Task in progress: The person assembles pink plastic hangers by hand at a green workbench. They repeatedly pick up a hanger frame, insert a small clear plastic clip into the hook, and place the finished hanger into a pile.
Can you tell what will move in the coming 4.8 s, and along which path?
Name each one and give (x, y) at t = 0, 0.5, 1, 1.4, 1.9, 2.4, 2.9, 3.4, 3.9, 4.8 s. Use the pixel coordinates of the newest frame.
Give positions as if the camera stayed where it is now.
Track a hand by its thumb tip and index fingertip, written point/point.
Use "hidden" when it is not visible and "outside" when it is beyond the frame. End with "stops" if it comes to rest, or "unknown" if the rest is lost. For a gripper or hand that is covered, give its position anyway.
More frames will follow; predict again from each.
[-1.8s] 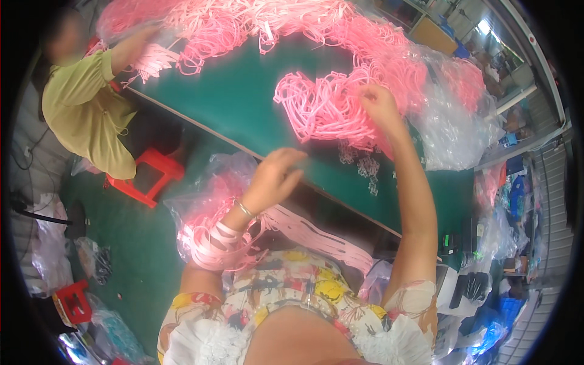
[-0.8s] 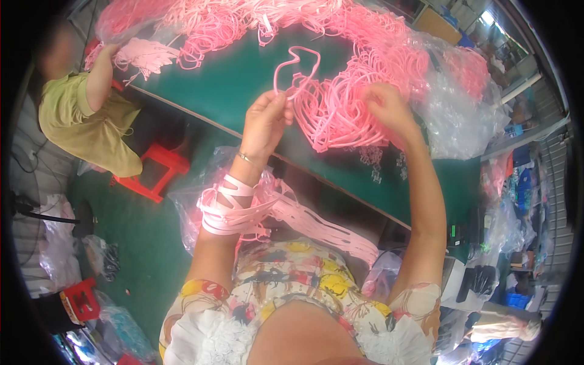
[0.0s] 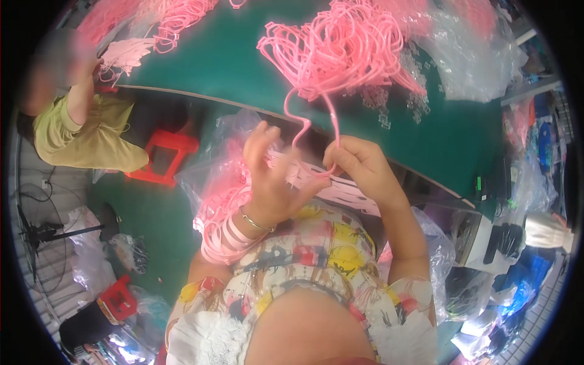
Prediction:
pink goggle-shaped plastic frame: (312, 128) (320, 213) (326, 221) (348, 219) (343, 211) (338, 207) (336, 211) (334, 202) (309, 202) (303, 208)
light pink strap: hidden hidden hidden (377, 202) (376, 201) (365, 203) (350, 199) (342, 186) (326, 185) (336, 189)
left hand: (325, 177)/(306, 147) (328, 226)/(327, 195) (332, 234)/(328, 217) (352, 216)/(352, 213) (352, 199)/(352, 202) (336, 194)/(341, 195) (334, 198)/(337, 201) (334, 187)/(335, 184) (309, 183)/(312, 187) (315, 195)/(311, 200)
right hand: (332, 153)/(327, 164) (347, 184)/(338, 185) (382, 200)/(386, 196) (399, 212)/(392, 208) (408, 223)/(393, 218) (373, 204)/(368, 203) (355, 196)/(353, 202) (344, 191)/(350, 186) (341, 178)/(338, 180) (357, 178)/(347, 176)

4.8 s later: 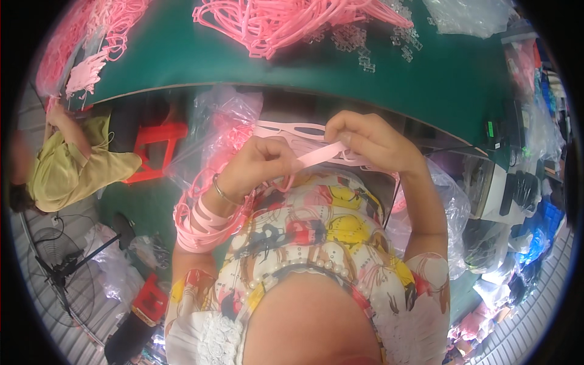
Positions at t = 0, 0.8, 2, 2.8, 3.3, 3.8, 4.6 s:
pink goggle-shaped plastic frame: (287, 182) (297, 176) hidden hidden (298, 190) hidden hidden
light pink strap: (321, 154) (331, 169) (328, 171) (326, 165) (310, 153) (318, 159) (312, 143)
small clear plastic clip: hidden (368, 69) (389, 82) (324, 152) (318, 164) (319, 153) (312, 141)
left hand: (297, 165)/(295, 172) (319, 184)/(316, 185) (316, 183)/(315, 185) (324, 171)/(321, 169) (305, 178)/(308, 179) (309, 164)/(315, 154) (306, 149)/(309, 138)
right hand: (343, 138)/(331, 137) (374, 84)/(377, 74) (396, 79)/(397, 77) (325, 153)/(324, 145) (324, 166)/(319, 163) (324, 152)/(319, 151) (318, 141)/(319, 137)

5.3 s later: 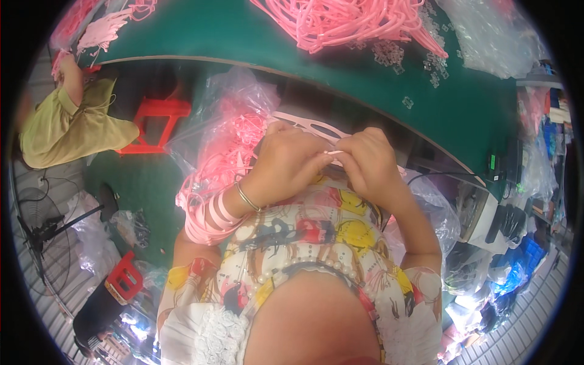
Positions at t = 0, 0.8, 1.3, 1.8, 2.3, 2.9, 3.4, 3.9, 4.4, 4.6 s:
pink goggle-shaped plastic frame: hidden (316, 178) (314, 165) (365, 110) (419, 135) (361, 153) (365, 152) (360, 151) (377, 159) (381, 160)
light pink strap: (333, 152) (340, 155) (335, 139) (380, 158) (349, 156) (353, 157) (358, 159) (360, 158) (352, 146) (358, 154)
small clear plastic clip: (332, 152) (336, 157) (329, 138) hidden hidden hidden hidden hidden hidden hidden
left hand: (327, 160)/(325, 152) (327, 162)/(326, 169) (320, 140)/(321, 143) (302, 129)/(322, 140) (268, 103)/(280, 99) (344, 130)/(358, 134) (346, 145)/(356, 134) (350, 143)/(355, 131) (331, 125)/(344, 136) (338, 150)/(337, 166)
right hand: (339, 156)/(343, 151) (340, 157)/(340, 164) (331, 148)/(330, 139) (441, 155)/(417, 150) (460, 176)/(445, 169) (346, 178)/(367, 131) (351, 180)/(376, 131) (350, 172)/(371, 132) (367, 167)/(374, 143) (372, 172)/(378, 152)

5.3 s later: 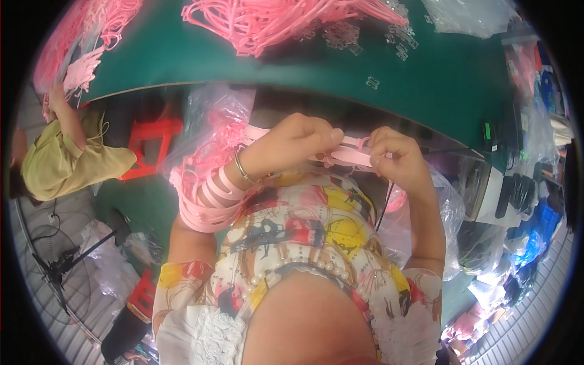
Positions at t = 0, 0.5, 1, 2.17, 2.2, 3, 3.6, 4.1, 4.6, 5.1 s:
pink goggle-shaped plastic frame: (362, 144) (369, 146) (372, 144) (371, 133) (370, 134) (377, 135) (371, 136) (369, 136) (369, 137) (366, 143)
light pink strap: (349, 156) (358, 155) (365, 161) (347, 156) (347, 156) (349, 169) (347, 172) (345, 172) (346, 172) (349, 175)
small clear plastic clip: (372, 83) (372, 83) (372, 83) (369, 121) (369, 123) (362, 151) (359, 156) (358, 156) (360, 155) (360, 166)
left hand: (339, 135)/(332, 153) (349, 126)/(346, 139) (357, 156)/(351, 158) (361, 124)/(362, 118) (362, 127)/(363, 124) (357, 152)/(365, 148) (352, 157)/(357, 146) (354, 157)/(358, 150) (351, 157)/(357, 151) (347, 167)/(352, 159)
right hand: (371, 160)/(372, 162) (380, 164)/(381, 165) (374, 164)/(378, 165) (370, 164)/(372, 163) (369, 165)/(372, 164) (368, 175)/(370, 172) (365, 178)/(367, 174) (365, 176)/(365, 173) (366, 174)/(370, 172) (367, 173)/(372, 172)

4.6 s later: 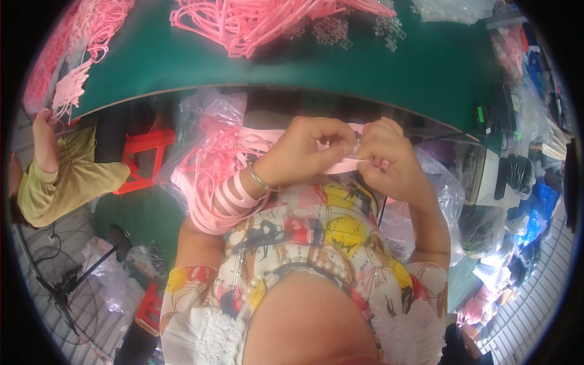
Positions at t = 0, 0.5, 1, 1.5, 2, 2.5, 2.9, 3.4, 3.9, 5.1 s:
pink goggle-shaped plastic frame: (363, 129) (360, 135) (357, 141) (346, 129) (354, 123) (345, 133) (353, 126) (341, 126) (324, 151) hidden
light pink strap: (343, 166) (346, 168) (350, 162) (350, 165) (346, 160) (346, 156) (333, 144) (328, 175) (307, 141) (178, 210)
small clear plastic clip: (356, 148) (357, 158) (353, 164) (349, 169) (342, 162) (344, 156) (334, 142) (325, 140) (316, 139) hidden
left hand: (347, 150)/(352, 144) (344, 161)/(348, 152) (344, 161)/(349, 150) (346, 172)/(347, 181) (335, 163)/(335, 171) (333, 158)/(338, 164) (330, 147)/(328, 148) (325, 166)/(327, 175) (305, 146)/(305, 140) (313, 129)/(323, 120)
right hand: (363, 166)/(367, 164) (364, 165)/(369, 164) (365, 155)/(364, 157) (354, 163)/(356, 161) (353, 161)/(357, 158) (343, 163)/(340, 148) (345, 149)/(344, 141) (340, 176)/(334, 168) (321, 137)/(315, 129) (190, 233)/(192, 225)

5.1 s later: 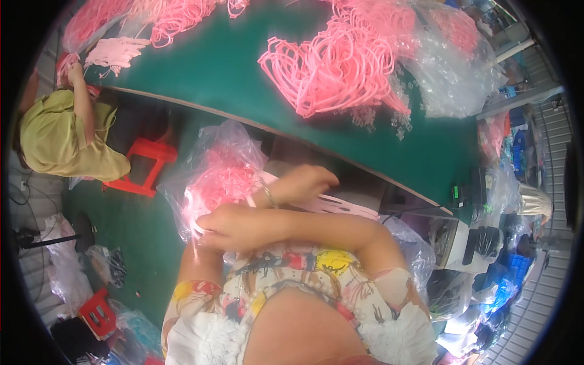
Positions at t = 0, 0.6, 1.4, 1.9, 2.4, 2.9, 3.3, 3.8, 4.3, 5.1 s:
pink goggle-shaped plastic frame: hidden hidden hidden (334, 115) (322, 114) (323, 147) (332, 209) (328, 213) (333, 217) (333, 212)
light pink strap: hidden hidden hidden hidden hidden hidden hidden (329, 191) (330, 197) (357, 210)
tangled bunch of pink frames: (330, 73) (330, 73) (326, 72) (356, 80) (355, 89) stops
left hand: (326, 187)/(334, 182) (335, 200)/(341, 193) (288, 76)/(276, 59) (319, 109)/(308, 89) (303, 109)/(299, 96) (299, 139)/(287, 114) (323, 207)/(333, 199) (318, 209)/(324, 203) (330, 218)/(330, 215) (327, 202)/(332, 201)
right hand: (206, 243)/(206, 238) (323, 89)/(317, 81) (359, 86)/(354, 83) (393, 96)/(381, 89) (352, 138)/(352, 123) (356, 167)/(354, 157) (345, 206)/(347, 195) (362, 216)/(366, 207) (366, 217)/(368, 214) (365, 218)/(361, 214)

